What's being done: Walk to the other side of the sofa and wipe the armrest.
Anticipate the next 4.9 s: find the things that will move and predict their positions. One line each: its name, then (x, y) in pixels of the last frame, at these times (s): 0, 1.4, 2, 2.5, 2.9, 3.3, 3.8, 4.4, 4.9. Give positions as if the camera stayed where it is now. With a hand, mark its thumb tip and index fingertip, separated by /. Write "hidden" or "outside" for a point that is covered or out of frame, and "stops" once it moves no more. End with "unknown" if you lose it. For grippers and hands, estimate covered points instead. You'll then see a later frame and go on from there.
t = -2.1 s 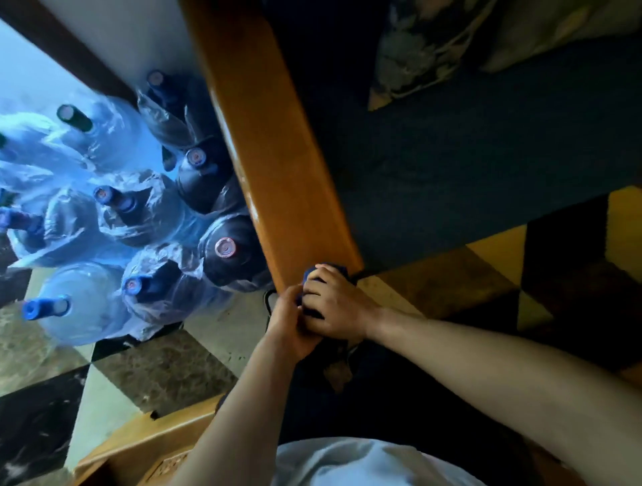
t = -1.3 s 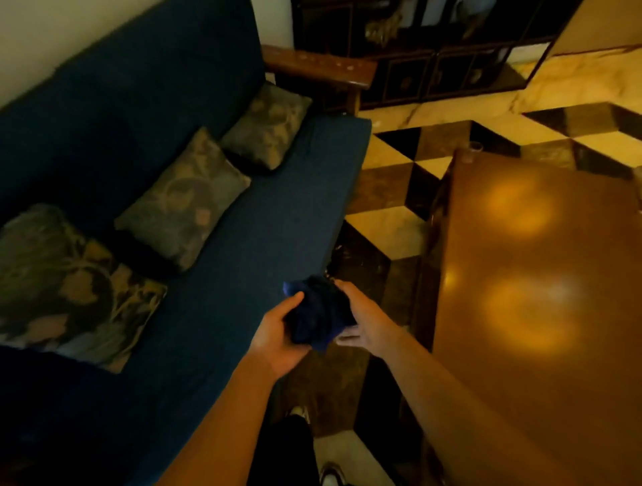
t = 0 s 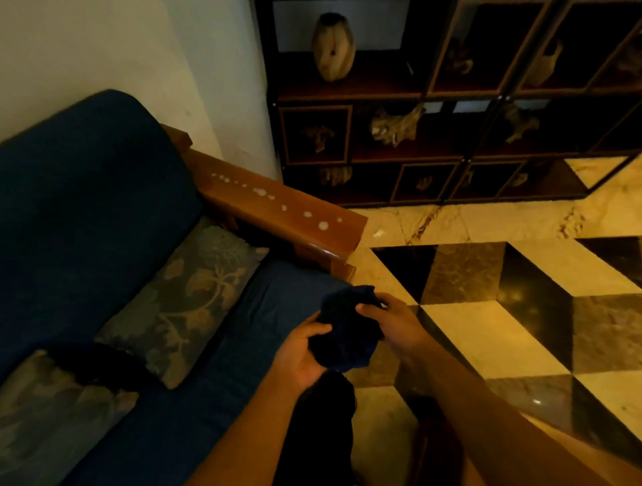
dark blue rag: (347, 328) (327, 204) (318, 241) (323, 238) (289, 210) (282, 193) (267, 192) (293, 207) (231, 199)
left hand: (335, 330)/(344, 310) (292, 250)/(306, 252) (286, 257)/(307, 257) (284, 259)/(302, 261) (262, 240)/(281, 238) (254, 238)/(269, 243) (255, 244)/(276, 235) (255, 244)/(268, 238) (235, 224)/(241, 229)
right hand: (354, 308)/(357, 300) (309, 195)/(314, 208) (317, 270)/(294, 247) (324, 262)/(305, 242) (266, 215)/(272, 194) (270, 187)/(276, 199) (256, 200)/(252, 179) (292, 229)/(270, 217) (233, 214)/(223, 214)

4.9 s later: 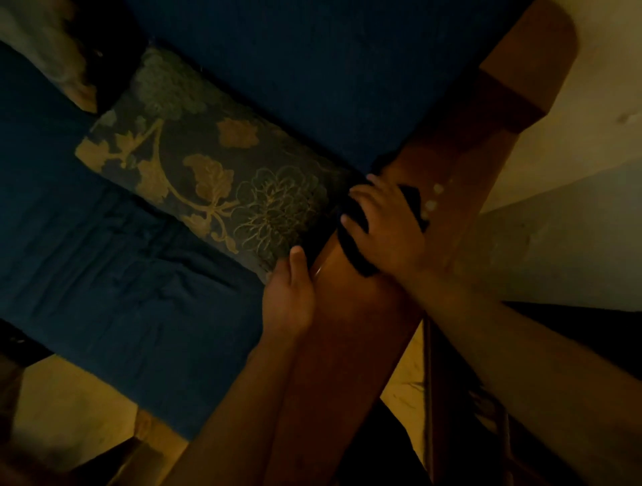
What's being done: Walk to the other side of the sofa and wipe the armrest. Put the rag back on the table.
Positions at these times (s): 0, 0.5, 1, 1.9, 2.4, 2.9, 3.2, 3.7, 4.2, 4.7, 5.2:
dark blue rag: (379, 226) (444, 196) (472, 177) (427, 238) (327, 291) outside (329, 321) (365, 378) outside hidden hidden
left hand: (294, 240)/(305, 249) (342, 178)/(361, 207) (402, 217)/(381, 207) (336, 276)/(322, 264) (202, 454)/(203, 446) outside/(180, 483) outside/(198, 474) outside outside unknown
right hand: (341, 232)/(348, 211) (416, 175)/(451, 158) (455, 158)/(497, 136) (386, 244)/(393, 200) (293, 283)/(314, 262) outside (271, 340)/(293, 290) (375, 391)/(334, 395) outside unknown

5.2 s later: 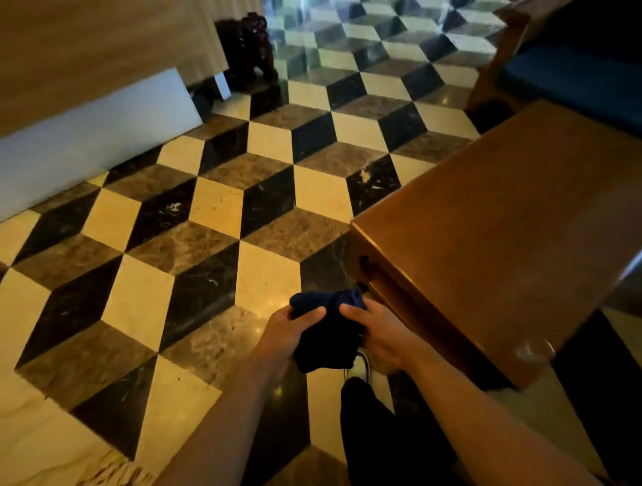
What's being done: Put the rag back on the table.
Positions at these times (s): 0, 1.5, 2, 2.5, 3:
dark blue rag: (327, 329) (437, 42) (501, 40) (548, 59) (547, 104)
left hand: (319, 308)/(316, 301) (439, 25)/(441, 30) (503, 36)/(509, 37) (559, 54)/(563, 57) (560, 101)/(564, 102)
right hand: (339, 302)/(331, 296) (456, 39)/(453, 39) (524, 28)/(522, 40) (558, 64)/(565, 62) (548, 110)/(554, 115)

